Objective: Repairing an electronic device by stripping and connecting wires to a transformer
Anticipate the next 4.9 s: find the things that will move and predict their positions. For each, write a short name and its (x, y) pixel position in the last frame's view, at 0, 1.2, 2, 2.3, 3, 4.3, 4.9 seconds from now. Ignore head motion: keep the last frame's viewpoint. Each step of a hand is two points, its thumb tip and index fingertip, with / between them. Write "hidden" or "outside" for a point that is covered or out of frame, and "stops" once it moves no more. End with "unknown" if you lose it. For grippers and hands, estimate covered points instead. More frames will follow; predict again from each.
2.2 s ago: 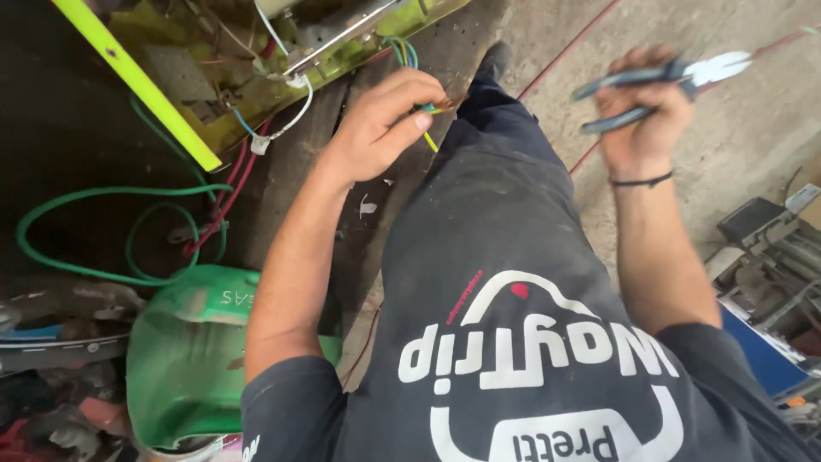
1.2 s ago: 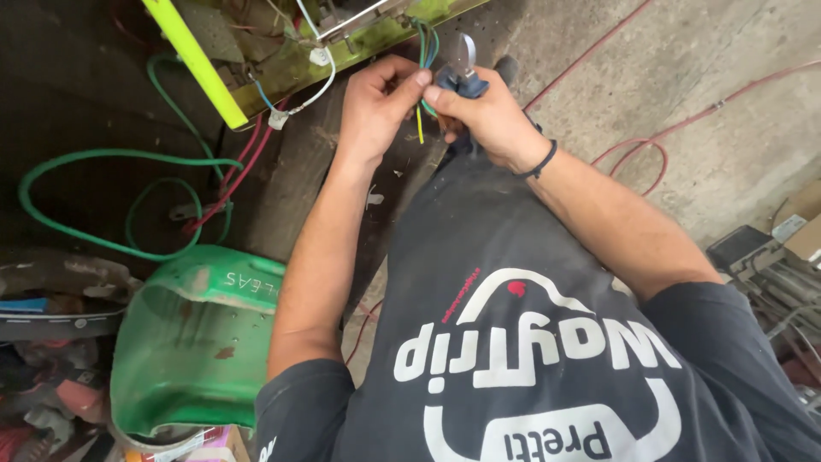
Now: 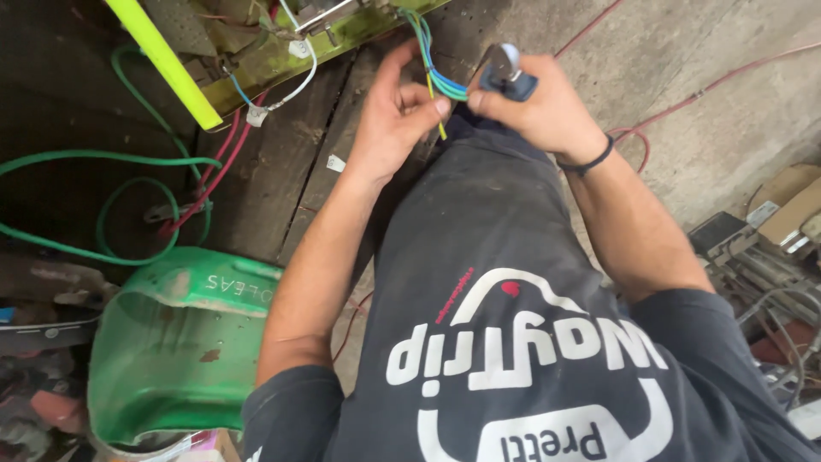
blue-handled cutting pliers: (509, 77) (530, 80) (536, 74) (537, 116) (524, 39) (513, 51) (513, 51)
bundle of blue, green and yellow wires: (439, 80) (454, 70) (455, 78) (424, 86) (494, 3) (492, 24) (494, 27)
left hand: (449, 104)/(423, 43) (461, 78)/(447, 68) (472, 66)/(456, 75) (390, 95)/(422, 88) (481, 15)/(485, 22) (479, 42)/(485, 33) (482, 48)/(479, 47)
right hand: (468, 100)/(472, 97) (488, 78)/(494, 82) (492, 73)/(494, 78) (516, 132)/(502, 118) (527, 83)/(549, 6) (518, 62)/(526, 13) (515, 34)/outside

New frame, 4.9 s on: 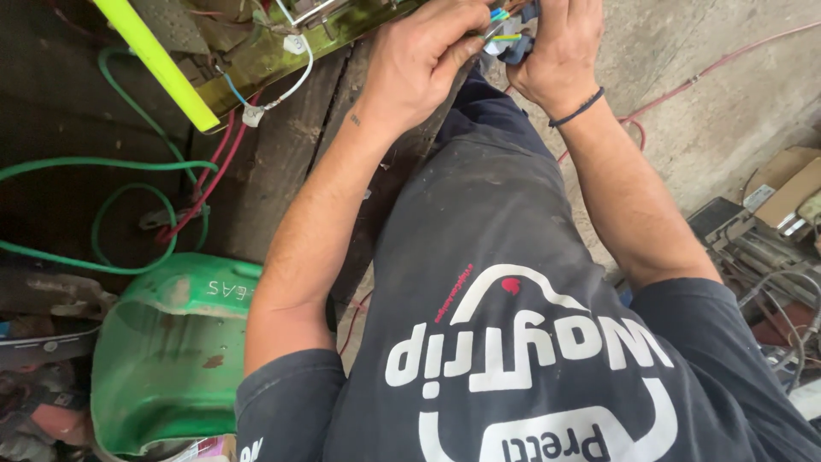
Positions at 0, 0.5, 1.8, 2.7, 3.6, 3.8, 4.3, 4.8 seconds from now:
blue-handled cutting pliers: (512, 41) (506, 50) (498, 75) (560, 81) outside outside outside outside
bundle of blue, green and yellow wires: (494, 17) (489, 23) (496, 27) (436, 51) (440, 68) (445, 59) (438, 64) (421, 68)
left hand: (482, 38)/(479, 38) (474, 40)/(480, 36) (467, 40)/(493, 36) (440, 58)/(459, 64) (431, 118)/(445, 99) (458, 63)/(464, 53) (464, 79)/(470, 73) (438, 100)/(458, 103)
right hand: (513, 23)/outside (511, 27)/(527, 2) (471, 102)/(489, 64) (540, 123)/(532, 89) outside outside (536, 26)/(520, 34) (425, 69)/(423, 83)

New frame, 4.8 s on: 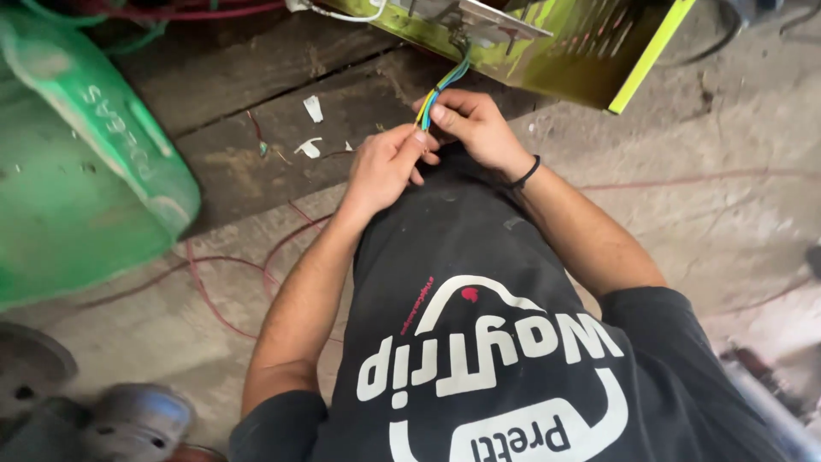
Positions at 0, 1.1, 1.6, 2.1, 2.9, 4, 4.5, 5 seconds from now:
left hand: (421, 134)/(432, 149) (386, 106)/(395, 117) (405, 99)/(405, 115) (445, 121)/(435, 128) (439, 108)/(448, 109) (427, 131)/(425, 136) (422, 130)/(418, 144) (396, 102)/(396, 129)
right hand: (431, 106)/(421, 114) (432, 133)/(441, 138) (442, 124)/(435, 133) (444, 135)/(444, 155) (462, 111)/(457, 122) (454, 100)/(444, 105) (419, 127)/(419, 136) (411, 112)/(409, 130)

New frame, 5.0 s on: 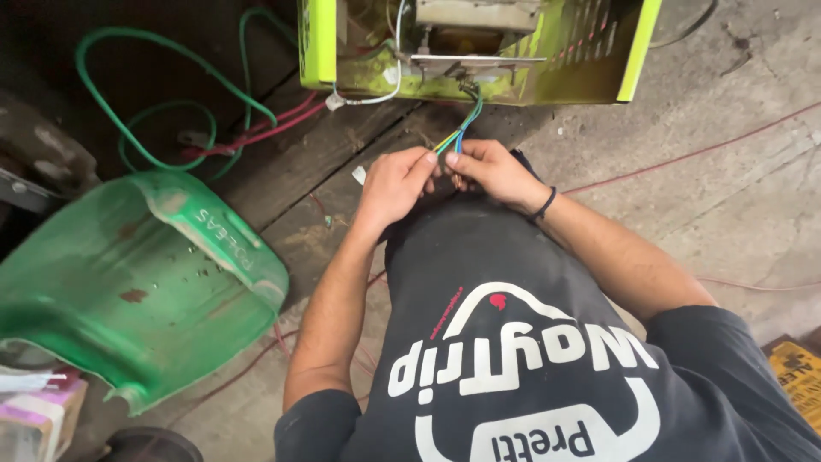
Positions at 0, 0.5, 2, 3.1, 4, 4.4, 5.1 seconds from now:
left hand: (433, 155)/(438, 176) (427, 166)/(432, 165) (433, 160)/(423, 155) (422, 121)/(405, 66) (420, 104)/(410, 66) (412, 96)/(404, 57) (378, 60)/(381, 41)
right hand: (447, 158)/(449, 173) (484, 173)/(476, 167) outside outside outside outside outside

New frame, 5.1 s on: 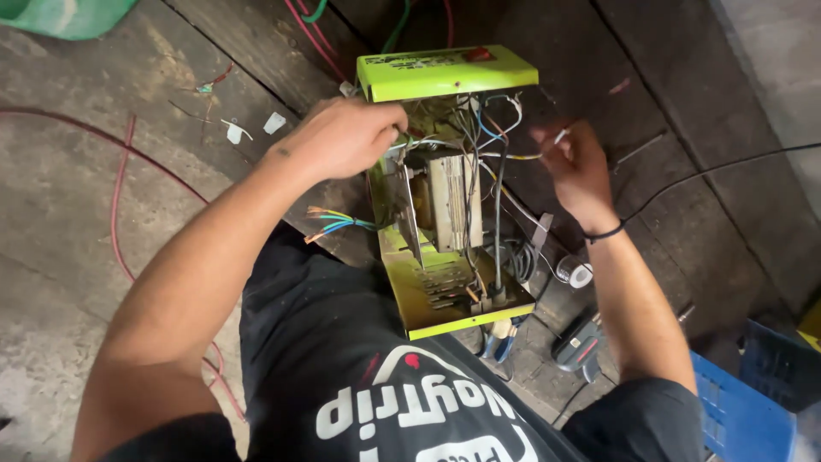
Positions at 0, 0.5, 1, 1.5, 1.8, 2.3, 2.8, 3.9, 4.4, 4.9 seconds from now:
thin lead wire with white and yellow sleeve: (549, 146) (541, 171) (539, 171) (506, 146) (518, 131) (510, 129) (505, 130) (454, 140) (429, 141) (419, 146)
left hand: (390, 130)/(404, 129) (394, 153)/(397, 146) (378, 151)/(406, 148) (398, 152)/(422, 133) (393, 152)/(406, 150) (392, 158)/(407, 149) (410, 151)/(430, 143) (403, 151)/(404, 150) (357, 172)/(360, 169) (349, 185)/(351, 181)
right hand: (542, 141)/(546, 139) (559, 123)/(547, 161) (510, 141)/(530, 172) (488, 128)/(505, 132) (501, 136)/(505, 121) (528, 132)/(510, 135) (524, 133)/(507, 138) (501, 116)/(494, 140) (445, 128)/(459, 144) (450, 137)/(455, 133)

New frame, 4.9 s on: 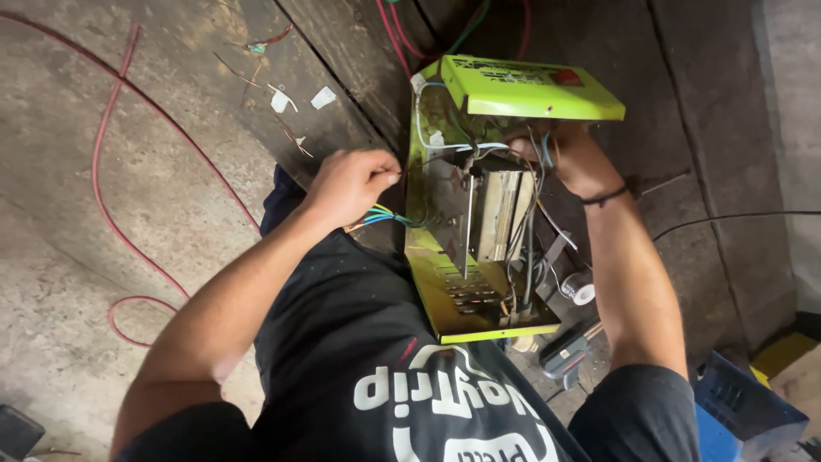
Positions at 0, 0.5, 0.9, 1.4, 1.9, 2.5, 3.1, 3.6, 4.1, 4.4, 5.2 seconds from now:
lime-green open device with transformer: (498, 210) (498, 210) (498, 210) (498, 210) (498, 210) (498, 210) (491, 232) (501, 235) (492, 236) stops
bundle of blue, green and yellow wires: (381, 216) (381, 216) (381, 216) (381, 216) (381, 216) (381, 216) (381, 216) (381, 216) (381, 216) (381, 216) (417, 246)
thin lead wire with white and yellow sleeve: (468, 146) (477, 148) (450, 155) (446, 143) (448, 146) (454, 175) (454, 175) (454, 175) (454, 175) (454, 175) (428, 212)
left hand: (398, 176)/(399, 171) (451, 160)/(451, 164) (410, 163)/(409, 167) (392, 144)/(394, 144) (426, 150)/(409, 153) (413, 54)/(415, 59) (514, 122)/(570, 92) (455, 181)/(511, 109) (324, 183)/(323, 174) (373, 241)/(390, 230) (393, 240)/(397, 239)
right hand: (509, 146)/(511, 141) (581, 183)/(542, 183) (544, 191)/(507, 160) (525, 183)/(497, 156) (542, 190)/(556, 152) (410, 363)/(407, 359) (429, 305)/(397, 311) (451, 317)/(448, 317) (482, 322)/(508, 320) (433, 309)/(427, 301) (418, 250)/(408, 248)

